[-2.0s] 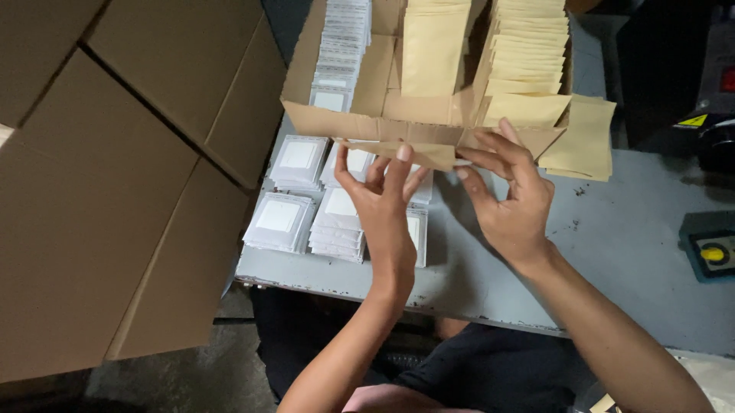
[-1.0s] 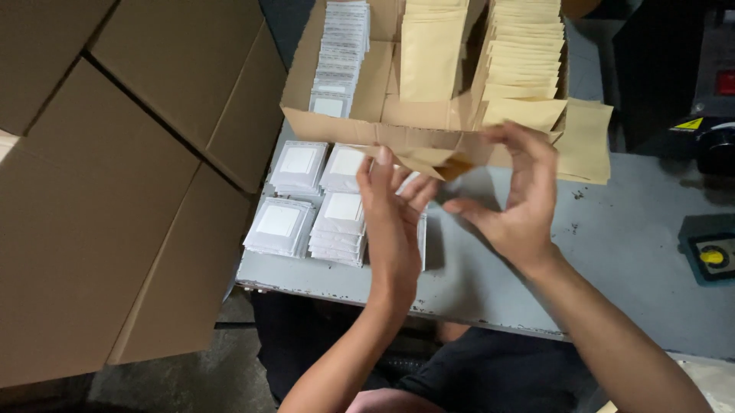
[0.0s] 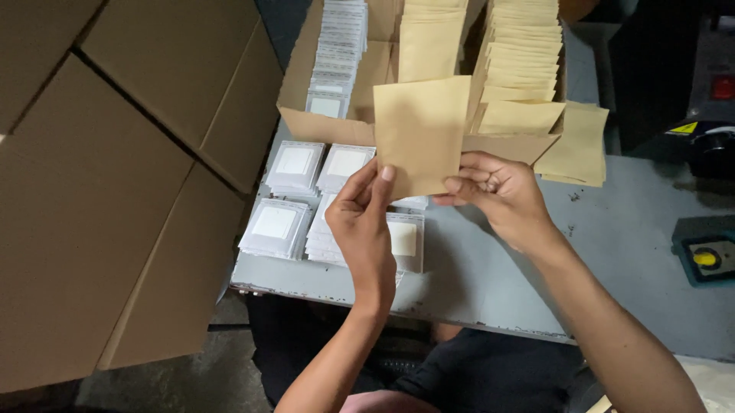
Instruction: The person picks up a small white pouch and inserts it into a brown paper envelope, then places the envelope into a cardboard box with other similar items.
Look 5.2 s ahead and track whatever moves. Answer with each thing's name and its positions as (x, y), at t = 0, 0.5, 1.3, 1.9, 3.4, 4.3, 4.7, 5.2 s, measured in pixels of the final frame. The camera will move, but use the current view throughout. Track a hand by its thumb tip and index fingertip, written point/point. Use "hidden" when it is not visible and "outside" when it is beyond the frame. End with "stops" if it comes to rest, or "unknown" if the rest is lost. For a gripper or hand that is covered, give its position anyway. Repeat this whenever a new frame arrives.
brown paper envelope: (420, 135) (487, 198) (464, 203) (471, 188) (443, 118) (421, 78) stops
left hand: (391, 168)/(386, 154) (443, 199)/(441, 185) (439, 176)/(449, 188) (472, 218)/(457, 201) (408, 111)/(402, 120) (393, 56)/(394, 54) (394, 54)/(397, 49) (387, 52)/(386, 41)
right hand: (445, 181)/(439, 164) (484, 183)/(475, 147) (472, 161)/(469, 167) (505, 140)/(489, 155) (483, 107)/(492, 91) (465, 61)/(463, 62) (466, 52)/(466, 58) (459, 52)/(461, 46)

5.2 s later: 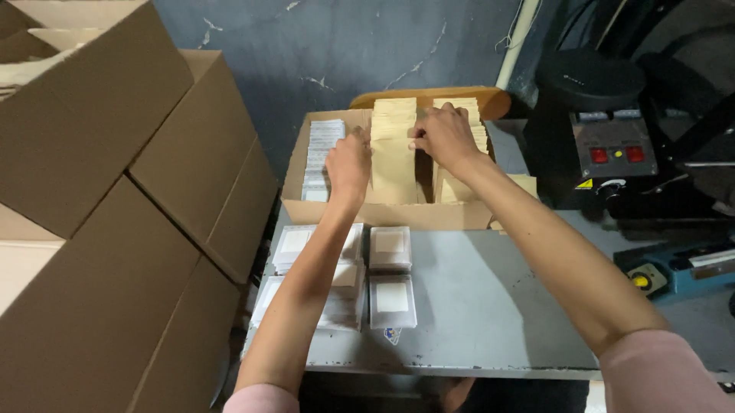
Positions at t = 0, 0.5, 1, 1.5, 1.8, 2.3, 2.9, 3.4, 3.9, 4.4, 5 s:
brown paper envelope: (521, 188) (521, 188) (514, 196) (521, 198) (548, 180) (435, 209) (438, 196) (437, 181) (429, 177) (419, 184) (416, 184)
left hand: (366, 150)/(365, 143) (363, 144)/(365, 136) (403, 190)/(405, 182) (404, 216)/(403, 208) (408, 225)/(407, 223) (416, 218)/(411, 212) (399, 204)/(379, 184) (411, 185)/(405, 185) (396, 177)/(394, 199) (392, 185)/(390, 175) (396, 192)/(387, 174)
right hand: (417, 146)/(418, 142) (504, 132)/(508, 124) (513, 212)/(537, 218) (532, 212)/(545, 214) (571, 203)/(578, 192) (447, 201)/(451, 191) (456, 190)/(461, 196) (468, 181)/(468, 176) (463, 184)/(474, 155) (451, 193)/(472, 175) (447, 193)/(459, 178)

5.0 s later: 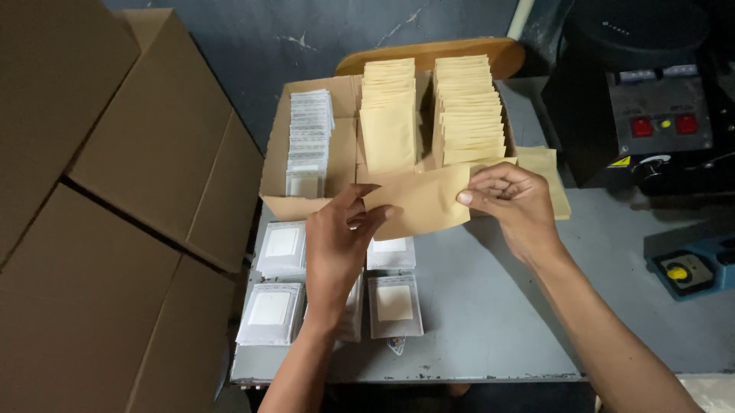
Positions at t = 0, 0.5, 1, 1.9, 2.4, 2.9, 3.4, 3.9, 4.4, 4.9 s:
brown paper envelope: (418, 202) (423, 198) (421, 203) (437, 196) (438, 167) (388, 232) (395, 226) (375, 224) (301, 244) (302, 248)
small white pouch: (394, 304) (394, 304) (394, 304) (394, 304) (394, 304) (394, 304) (394, 304) (394, 304) (394, 304) (413, 307)
left hand: (392, 211)/(379, 185) (389, 209)/(384, 195) (389, 212)/(385, 198) (387, 218)/(384, 201) (376, 218)/(313, 173) (412, 246)/(334, 196) (415, 227)/(344, 186) (388, 219)/(321, 194) (305, 244)/(258, 227) (307, 241)/(256, 223)
right hand: (456, 199)/(470, 180) (462, 190)/(462, 188) (461, 200)/(452, 195) (486, 180)/(478, 191) (472, 200)/(471, 194) (410, 277)/(401, 240) (413, 272)/(403, 231) (413, 260)/(409, 234) (407, 310)/(436, 316) (418, 321)/(431, 310)

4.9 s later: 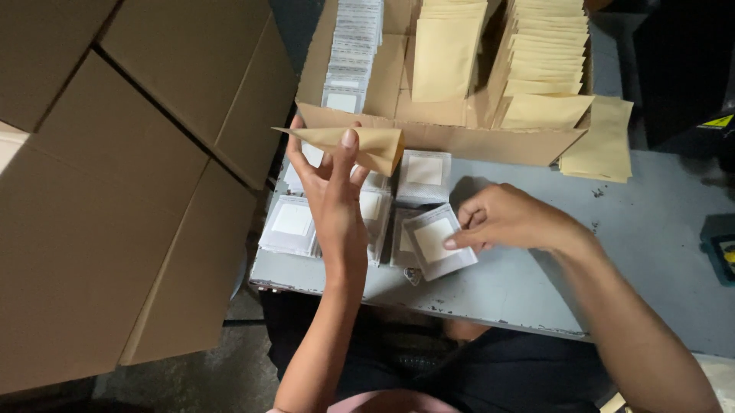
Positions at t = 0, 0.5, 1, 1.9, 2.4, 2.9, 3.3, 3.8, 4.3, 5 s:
brown paper envelope: (345, 146) (368, 123) (402, 138) (414, 145) (419, 149) (447, 149) (498, 143) (442, 126) (494, 183) (476, 215)
small white pouch: (439, 241) (503, 126) (501, 143) (492, 149) (480, 155) hidden hidden hidden hidden hidden
left hand: (357, 130)/(296, 115) (381, 110)/(335, 108) (411, 118)/(365, 136) (423, 127)/(364, 138) (431, 131)/(377, 145) (425, 128)/(404, 145) (485, 156)/(458, 128) (416, 140)/(418, 130) (485, 161)/(480, 162) (497, 170)/(513, 180)
right hand: (447, 251)/(461, 243) (501, 165)/(511, 114) (502, 149)/(523, 135) (489, 146)/(501, 141) (481, 155)/(498, 130) (459, 174)/(497, 110) (519, 137)/(521, 124) (471, 171)/(467, 177) (491, 153)/(492, 160) (496, 174)/(501, 121)

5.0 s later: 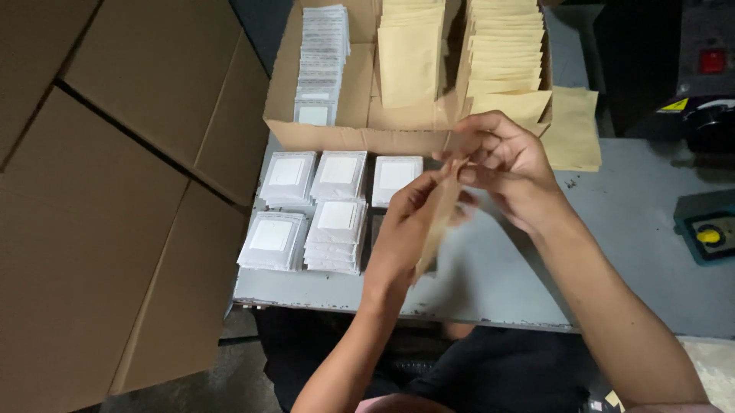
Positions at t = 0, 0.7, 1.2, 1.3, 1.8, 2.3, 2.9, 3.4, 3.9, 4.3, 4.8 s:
brown paper envelope: (439, 220) (460, 172) (419, 136) (418, 142) (427, 192) (416, 91) (404, 66) (408, 76) (407, 77) (408, 77) (405, 68)
left hand: (453, 175)/(471, 183) (447, 201)/(435, 184) (400, 183)/(392, 164) (399, 191)/(392, 172) (392, 181)/(394, 176) (371, 63)/(377, 66) (347, 43)/(369, 44) (359, 55)/(377, 59) (352, 46)/(362, 55) (378, 98)/(363, 82) (390, 111)/(412, 95)
right hand: (454, 178)/(455, 126) (466, 142)/(473, 139) (434, 186)/(433, 176) (437, 177)/(430, 160) (437, 172)/(444, 162) (455, 58)/(466, 49) (432, 34)/(436, 29) (441, 50)/(437, 45) (464, 33)/(444, 41) (437, 60)/(446, 44) (440, 38)/(434, 30)

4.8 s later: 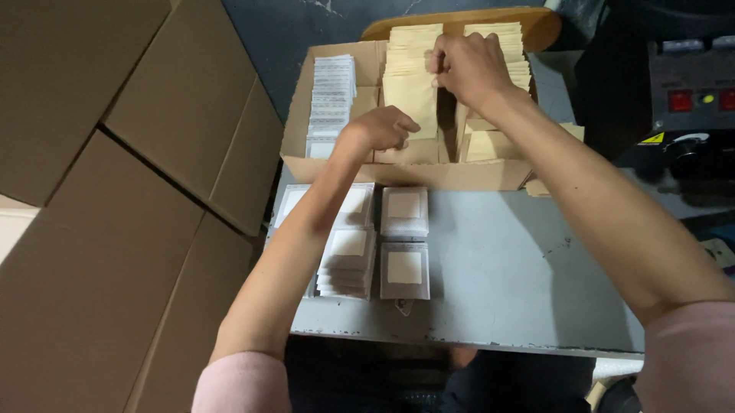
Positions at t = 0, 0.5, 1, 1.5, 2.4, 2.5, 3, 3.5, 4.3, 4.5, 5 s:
brown paper envelope: (567, 139) (567, 139) (567, 139) (567, 139) (570, 158) (572, 155) (607, 97) (481, 161) (459, 175) (455, 173) (452, 179)
left hand: (397, 144)/(416, 129) (394, 132)/(416, 137) (417, 118)/(428, 112) (433, 144)/(432, 142) (482, 229)/(472, 206) (485, 229)/(477, 205) (491, 212)/(478, 184) (447, 156)/(448, 163) (426, 175)/(429, 187) (420, 175)/(426, 190) (412, 174)/(416, 175)
right hand: (440, 80)/(435, 74) (452, 78)/(438, 77) (464, 35)/(473, 26) (591, 129)/(585, 120) (585, 176)/(599, 181) (591, 164)/(603, 180) (610, 131)/(626, 117) (505, 176)/(515, 161) (496, 171)/(503, 154) (497, 172)/(505, 146) (489, 180)/(507, 166)

